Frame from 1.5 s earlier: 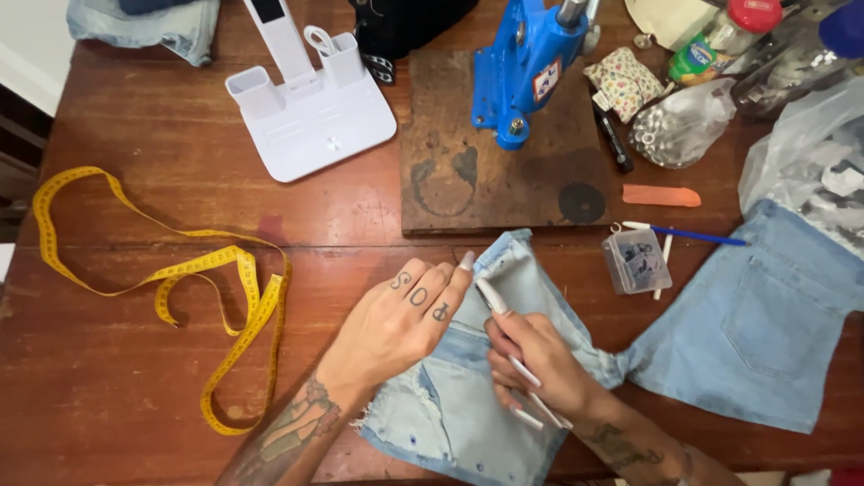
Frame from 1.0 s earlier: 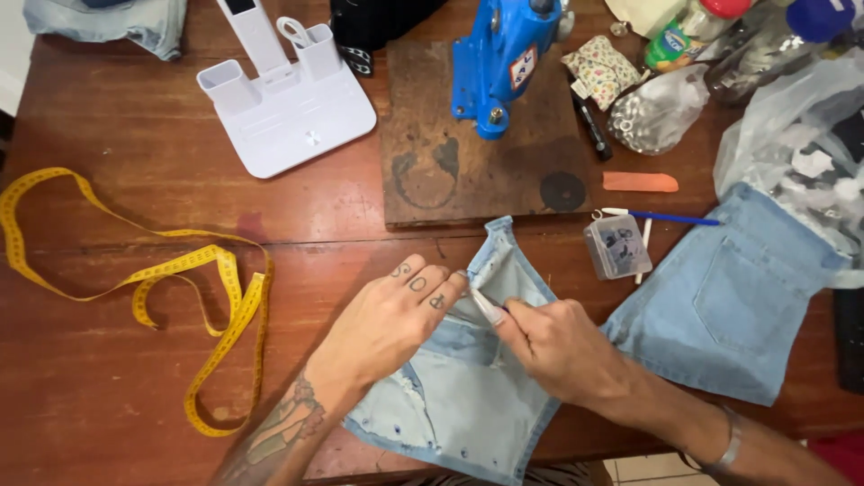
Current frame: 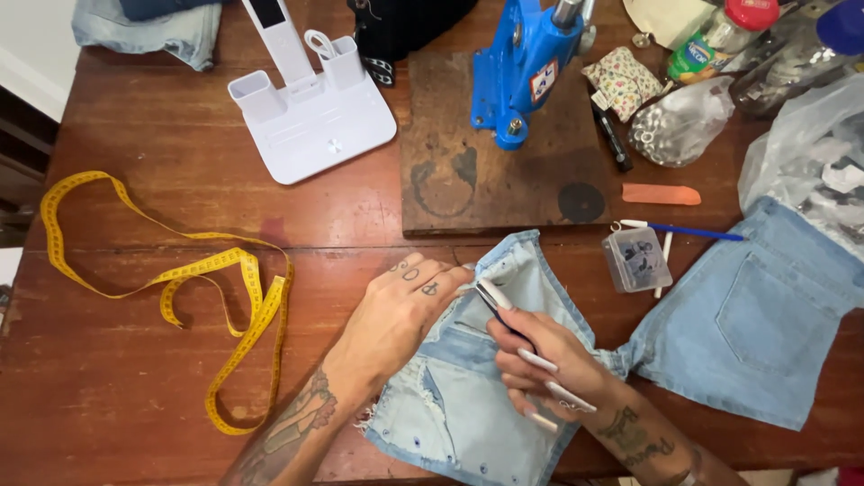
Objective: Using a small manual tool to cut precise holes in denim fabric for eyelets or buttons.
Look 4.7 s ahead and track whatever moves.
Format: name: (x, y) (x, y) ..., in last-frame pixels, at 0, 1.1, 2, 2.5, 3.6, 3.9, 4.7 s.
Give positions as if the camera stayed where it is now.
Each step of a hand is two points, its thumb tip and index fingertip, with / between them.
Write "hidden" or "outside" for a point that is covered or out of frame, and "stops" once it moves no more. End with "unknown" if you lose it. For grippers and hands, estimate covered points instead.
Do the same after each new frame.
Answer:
light blue denim shorts: (475, 375) (477, 385) (475, 375) (480, 384) (493, 361) (488, 358) (481, 388)
small dark-handled thread snips: (502, 315) hidden (502, 311) hidden (553, 209) (526, 238) (475, 293)
left hand: (460, 289)/(471, 274) (458, 300)/(472, 280) (449, 293)/(466, 268) (453, 309)/(469, 295) (446, 266)/(456, 257) (418, 265)/(429, 250) (405, 310)/(415, 292)
right hand: (498, 302)/(523, 349) (503, 316)/(539, 352) (496, 299)/(524, 350) (505, 325)/(549, 356) (539, 222)/(558, 206) (759, 197)/(739, 192) (471, 296)/(473, 302)

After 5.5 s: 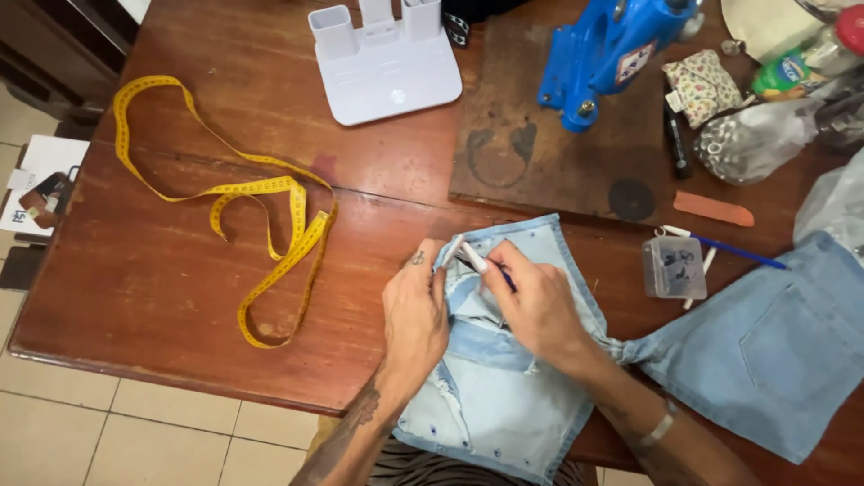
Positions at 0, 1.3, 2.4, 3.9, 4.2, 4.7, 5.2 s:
small dark-handled thread snips: (497, 271) (529, 253) (545, 257) (526, 253) stops
left hand: (443, 265)/(452, 255) (481, 231)/(464, 238) (478, 238)/(472, 248) (461, 243)/(461, 249) (458, 239)/(460, 238) (460, 237)/(459, 244) (460, 236)/(458, 246)
right hand: (484, 267)/(490, 275) (543, 245)/(530, 257) (542, 267)/(550, 272) (518, 245)/(535, 222) (517, 246)/(538, 225) stops

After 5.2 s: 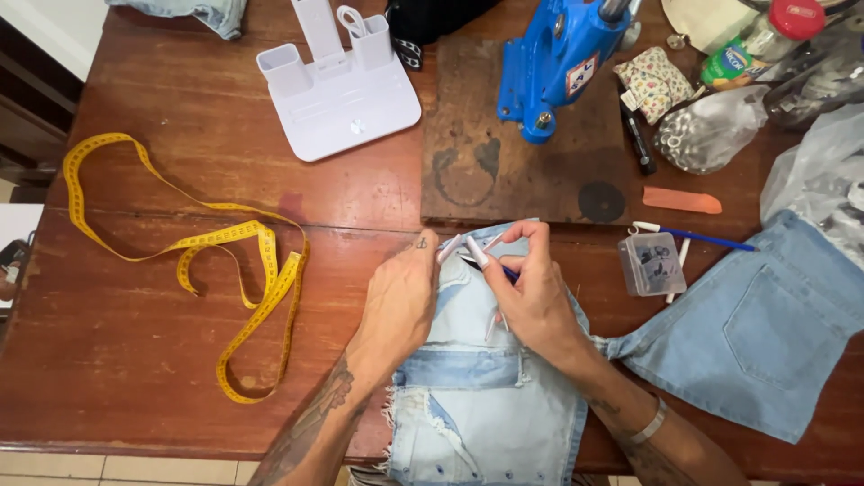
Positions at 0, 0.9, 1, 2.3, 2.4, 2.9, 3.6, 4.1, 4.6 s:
light blue denim shorts: (497, 367) (495, 368) (495, 369) (503, 368) (503, 368) (502, 366) (505, 359) stops
small dark-handled thread snips: (499, 269) (471, 265) (469, 266) (482, 264) (476, 266) (519, 256) (584, 241) (567, 241) (587, 246)
left hand: (435, 258)/(434, 269) (446, 265)/(445, 271) (445, 267)/(442, 274) (439, 263)/(438, 272) (441, 265)/(439, 275) (444, 268)/(441, 277) (483, 268)/(476, 242) (497, 291)/(505, 231) (514, 284)/(535, 241)
right hand: (489, 262)/(506, 242) (482, 255)/(486, 226) (480, 256)/(482, 228) (491, 255)/(501, 233) (487, 255)/(493, 231) (488, 249)/(490, 221) (550, 243)/(563, 217) (531, 259)/(542, 271) (540, 249)/(566, 276)

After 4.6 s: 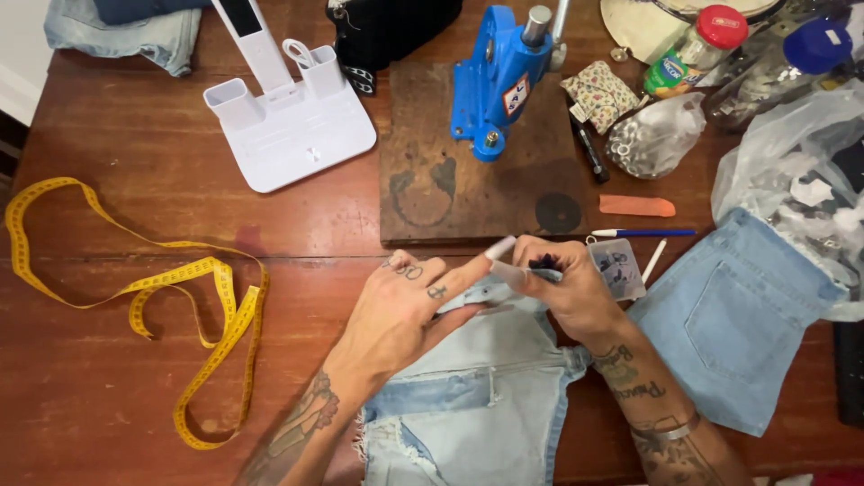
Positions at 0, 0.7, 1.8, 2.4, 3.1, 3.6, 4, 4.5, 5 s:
light blue denim shorts: (479, 383) (478, 380) (461, 370) (468, 372) (467, 373) stops
small dark-handled thread snips: (545, 265) (539, 246) (502, 293) (500, 292) (516, 308) (503, 292) stops
left hand: (478, 306)/(493, 264) (471, 298)/(480, 283) (463, 285)/(475, 282) (465, 288)/(481, 284) (464, 287)/(479, 283) (462, 289)/(478, 288) (463, 297)/(466, 300) (465, 297)/(470, 306) (466, 299)/(474, 304)
right hand: (499, 271)/(528, 295) (509, 252)/(518, 277) (505, 305)/(537, 293) (504, 306)/(534, 295) (515, 312)/(552, 301) (510, 300)/(553, 273) (511, 286)/(536, 267) (513, 292)/(541, 276) (505, 298)/(534, 277)

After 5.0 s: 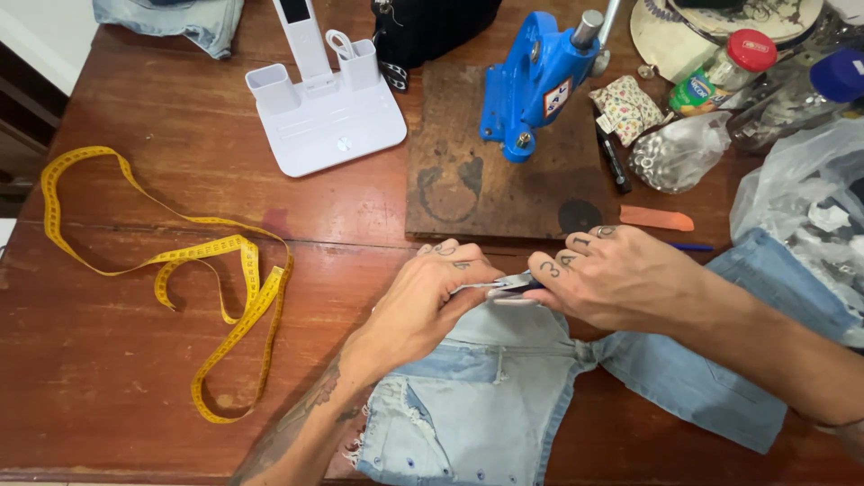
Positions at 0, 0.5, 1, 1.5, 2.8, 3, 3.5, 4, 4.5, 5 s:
light blue denim shorts: (483, 364) (484, 366) (491, 365) (493, 361) (510, 366) (507, 365) (518, 375) (514, 371) (494, 364) (491, 368)
small dark-handled thread snips: (521, 286) (514, 285) (516, 278) (589, 225) (619, 212) (558, 240) (582, 196) (578, 202) (583, 292) (543, 287)
left hand: (493, 291)/(499, 297) (493, 287)/(502, 293) (496, 284)/(506, 290) (489, 281)/(503, 272) (529, 298)/(538, 267) (527, 298)/(529, 277) (552, 309)/(567, 271) (529, 295)/(536, 280) (515, 279)/(527, 276) (514, 293)/(519, 285)
right hand: (531, 293)/(559, 274) (529, 295)/(557, 282) (525, 298)/(549, 288) (585, 258)/(588, 258) (602, 203)/(585, 230) (551, 238)/(566, 231) (570, 189)/(558, 224) (572, 192)/(554, 219) (583, 313)/(620, 291) (554, 301)/(573, 276)

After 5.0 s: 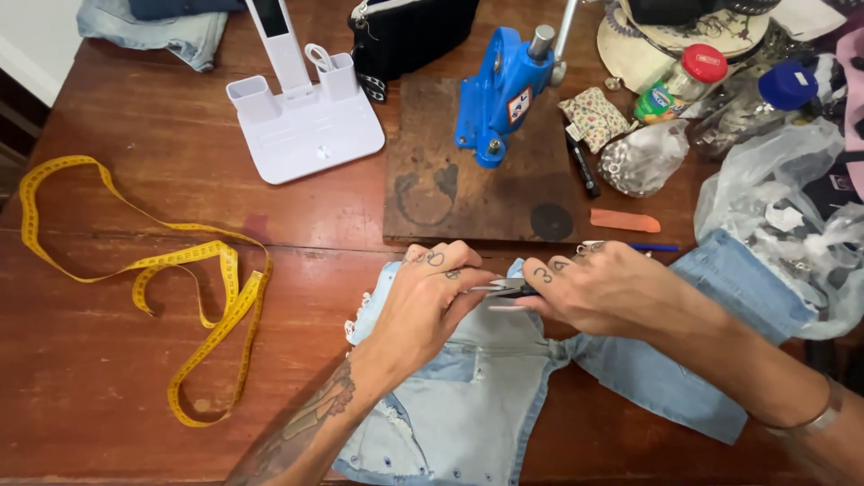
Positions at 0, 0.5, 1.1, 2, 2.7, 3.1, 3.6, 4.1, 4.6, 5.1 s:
light blue denim shorts: (464, 366) (468, 364) (470, 366) (477, 368) (479, 364) (484, 367) (487, 366) (479, 366) (472, 363) (469, 367)
small dark-handled thread snips: (516, 288) (516, 287) (517, 290) (516, 293) (582, 247) (577, 223) (583, 243) (591, 265) (551, 292) (541, 292)
left hand: (488, 294)/(493, 286) (489, 294)/(495, 286) (490, 294)/(495, 289) (497, 298)/(502, 292) (498, 298)/(506, 286) (519, 310)/(532, 255) (528, 283)/(548, 250) (526, 297)/(531, 264) (510, 282)/(519, 276) (511, 293)/(518, 287)
right hand: (526, 301)/(545, 277) (528, 301)/(543, 278) (529, 301)/(546, 280) (526, 311)/(542, 295) (575, 257)/(584, 255) (567, 225)/(556, 232) (583, 238)/(551, 263) (582, 263)/(559, 288) (548, 302)/(575, 291) (544, 309)/(571, 284)

